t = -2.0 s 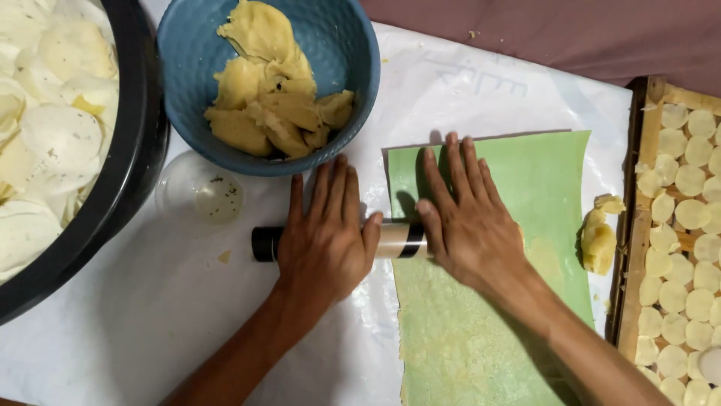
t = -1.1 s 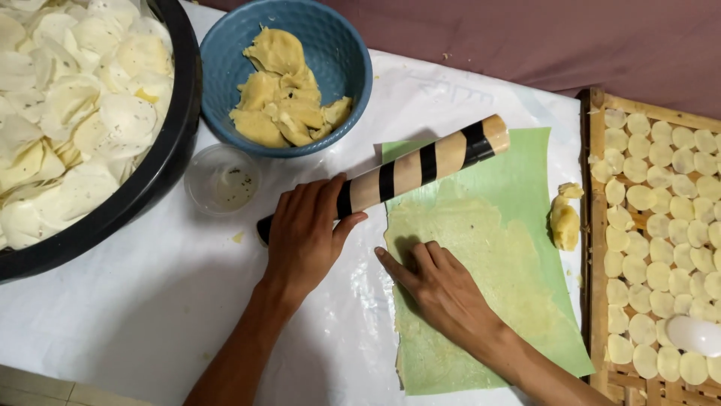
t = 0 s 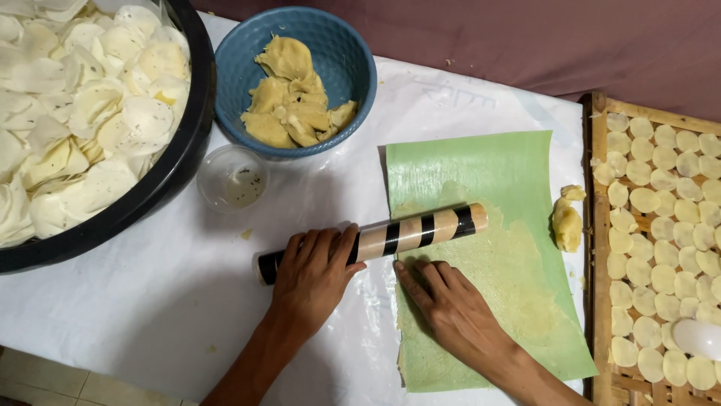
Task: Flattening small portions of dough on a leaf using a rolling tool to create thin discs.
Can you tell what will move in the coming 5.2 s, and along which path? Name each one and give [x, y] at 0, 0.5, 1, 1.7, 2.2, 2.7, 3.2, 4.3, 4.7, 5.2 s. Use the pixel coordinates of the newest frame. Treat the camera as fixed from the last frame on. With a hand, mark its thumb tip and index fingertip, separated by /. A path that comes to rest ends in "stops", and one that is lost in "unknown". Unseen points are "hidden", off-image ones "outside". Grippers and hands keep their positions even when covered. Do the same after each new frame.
black and tan striped rolling pin: [370, 242] [378, 252] [370, 215] [363, 203] [385, 295] [381, 250] [377, 247] [385, 238] [400, 258] [374, 208]
left hand: [365, 266]/[353, 229] [361, 270]/[367, 226] [373, 205]/[345, 169] [393, 216]/[355, 168] [401, 309]/[391, 276] [387, 225]/[358, 183] [392, 218]/[354, 180] [405, 233]/[370, 191] [428, 286]/[391, 240] [407, 267]/[369, 229]
right hand: [423, 290]/[400, 261] [416, 277]/[416, 231] [404, 192]/[412, 152] [395, 155]/[408, 115] [434, 287]/[441, 234] [407, 188]/[413, 143] [405, 180]/[416, 132] [427, 220]/[429, 172] [442, 231]/[444, 186] [482, 186]/[483, 150]

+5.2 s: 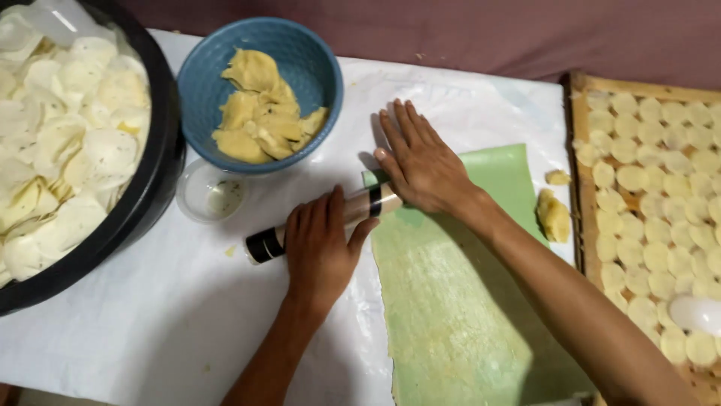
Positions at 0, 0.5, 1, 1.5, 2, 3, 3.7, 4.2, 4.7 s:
black and tan striped rolling pin: [351, 211] [344, 171] [355, 181] [346, 163] [345, 164] [373, 247] [383, 244] [382, 262] [377, 234]
small piece of yellow dough: [558, 177] [558, 177] [558, 177] [553, 161] [412, 213] hidden hidden [409, 240] [406, 240]
left hand: [388, 268]/[347, 232] [355, 187]/[325, 166] [369, 175]/[349, 168] [341, 151]/[352, 165] [347, 151]/[351, 176] [383, 267]/[382, 222] [401, 253]/[394, 208] [394, 283]/[380, 229] [388, 253]/[361, 213]
right hand: [460, 179]/[458, 142] [544, 171]/[547, 139] [537, 248]/[561, 242] [546, 167]/[551, 171] [417, 219]/[407, 208] [525, 150]/[506, 141] [421, 208]/[412, 168] [424, 246]/[427, 197] [427, 185]/[426, 166]

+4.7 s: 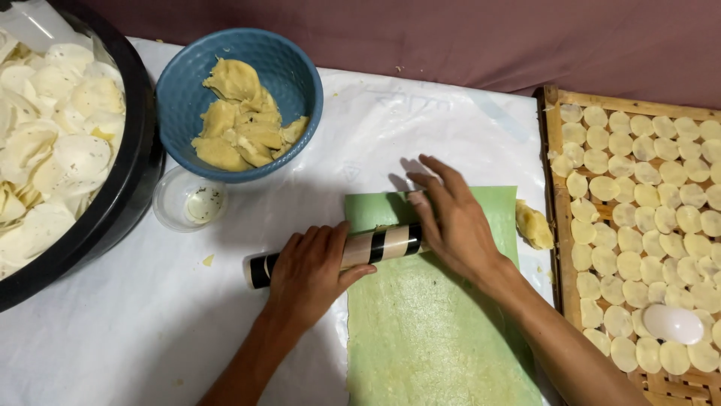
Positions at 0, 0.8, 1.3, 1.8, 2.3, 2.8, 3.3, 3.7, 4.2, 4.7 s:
black and tan striped rolling pin: [363, 248] [341, 233] [371, 256] [369, 239] [376, 281] [376, 264] [374, 240] [379, 244] [375, 240] [377, 262]
small piece of yellow dough: [392, 254] [387, 253] [384, 244] [381, 235] [377, 224] stops
left hand: [374, 267]/[347, 227] [348, 248]/[328, 225] [382, 273]/[373, 236] [374, 230]/[354, 186] [389, 316]/[367, 262] [386, 275]/[355, 233] [383, 220]/[352, 177] [389, 231]/[356, 185] [392, 224]/[355, 179] [376, 302]/[354, 251]
right hand: [411, 199]/[411, 180] [401, 280]/[385, 257] [407, 241]/[408, 195] [398, 203]/[393, 163] [413, 286]/[418, 235] [407, 272]/[414, 219] [401, 211]/[406, 168] [409, 215]/[421, 169] [406, 202]/[415, 160] [405, 263]/[417, 213]

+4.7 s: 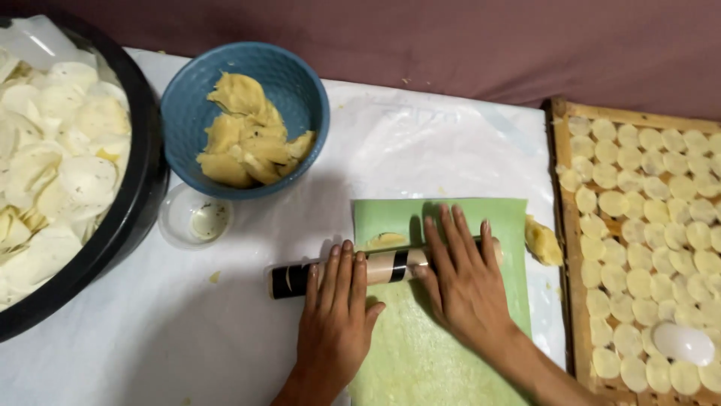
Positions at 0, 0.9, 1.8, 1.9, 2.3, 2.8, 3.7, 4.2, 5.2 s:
black and tan striped rolling pin: [386, 267] [392, 204] [384, 175] [383, 173] [364, 163] [355, 172] [356, 170] [357, 198] [371, 231]
small piece of yellow dough: [385, 240] hidden hidden hidden hidden [380, 163] [379, 228] [381, 239] hidden
left hand: [385, 306]/[363, 256] [385, 168]/[368, 152] [372, 177]/[362, 141] [365, 191]/[358, 157] [350, 189]/[329, 164] [333, 176]/[319, 194] [334, 179]/[317, 193] [353, 239]/[318, 218] [353, 211]/[330, 174]
right hand: [416, 271]/[429, 218] [420, 130]/[429, 109] [397, 145]/[409, 118] [393, 138]/[410, 112] [437, 185]/[446, 185] [388, 170]/[384, 152] [377, 250]/[374, 245] [462, 215]/[453, 193] [380, 195]/[383, 148]

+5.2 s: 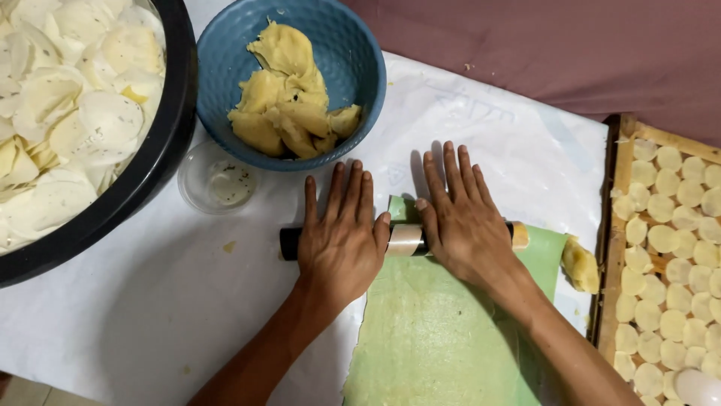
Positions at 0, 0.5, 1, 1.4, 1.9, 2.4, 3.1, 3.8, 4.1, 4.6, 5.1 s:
black and tan striped rolling pin: [403, 239] [413, 237] [407, 257] [405, 203] [391, 198] [396, 202] [395, 202] [398, 201] [398, 196] [397, 194] [392, 189]
elongated lump of yellow dough: [579, 265] [579, 265] [579, 265] [579, 265] [579, 265] [594, 248] [596, 251] [601, 255] [599, 246] [607, 259] [606, 263]
left hand: [388, 215]/[368, 171] [404, 208]/[374, 162] [401, 286]/[391, 240] [411, 193]/[377, 156] [405, 176]/[377, 158] [410, 183]/[383, 170] [411, 184]/[383, 172] [411, 183]/[384, 173] [409, 181]/[382, 170] [403, 174]/[376, 180] [403, 172]/[371, 163]
right hand: [420, 203]/[429, 153] [424, 190]/[441, 142] [419, 230]/[432, 177] [452, 127]/[438, 104] [597, 304]/[612, 284] [604, 258]/[599, 262] [595, 271]/[604, 261] [610, 270]/[599, 250] [590, 249]/[600, 245] [650, 274]/[602, 234] [412, 230]/[406, 224]

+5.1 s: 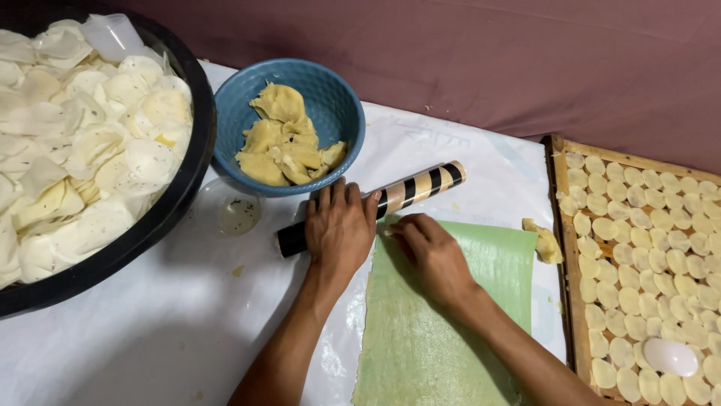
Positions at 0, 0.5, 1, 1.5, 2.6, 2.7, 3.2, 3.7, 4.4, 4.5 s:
black and tan striped rolling pin: [372, 208] [370, 205] [371, 206] [358, 236] [382, 273] [381, 291] [384, 268] [382, 263] [368, 233] [368, 229]
green leaf sheet: [446, 327] [446, 327] [446, 327] [456, 332] [455, 344] stops
tiny pinch of yellow dough: [390, 226] [379, 238] [386, 238] [389, 249] [389, 249] [389, 249] [389, 249] hidden hidden hidden
left hand: [379, 191]/[352, 189] [378, 190]/[350, 190] [381, 195]/[355, 191] [363, 256]/[343, 218] [390, 286]/[366, 237] [387, 329]/[368, 273] [391, 280]/[366, 231] [391, 255]/[362, 221] [376, 230]/[356, 200] [374, 226]/[352, 196]
right hand: [392, 238]/[387, 233] [384, 271]/[375, 249] [386, 273]/[378, 256] [457, 247]/[435, 221] [403, 279]/[413, 229] [406, 314]/[415, 262] [398, 279]/[412, 224] [410, 274]/[417, 228] [396, 188]/[402, 163] [397, 180]/[404, 156]

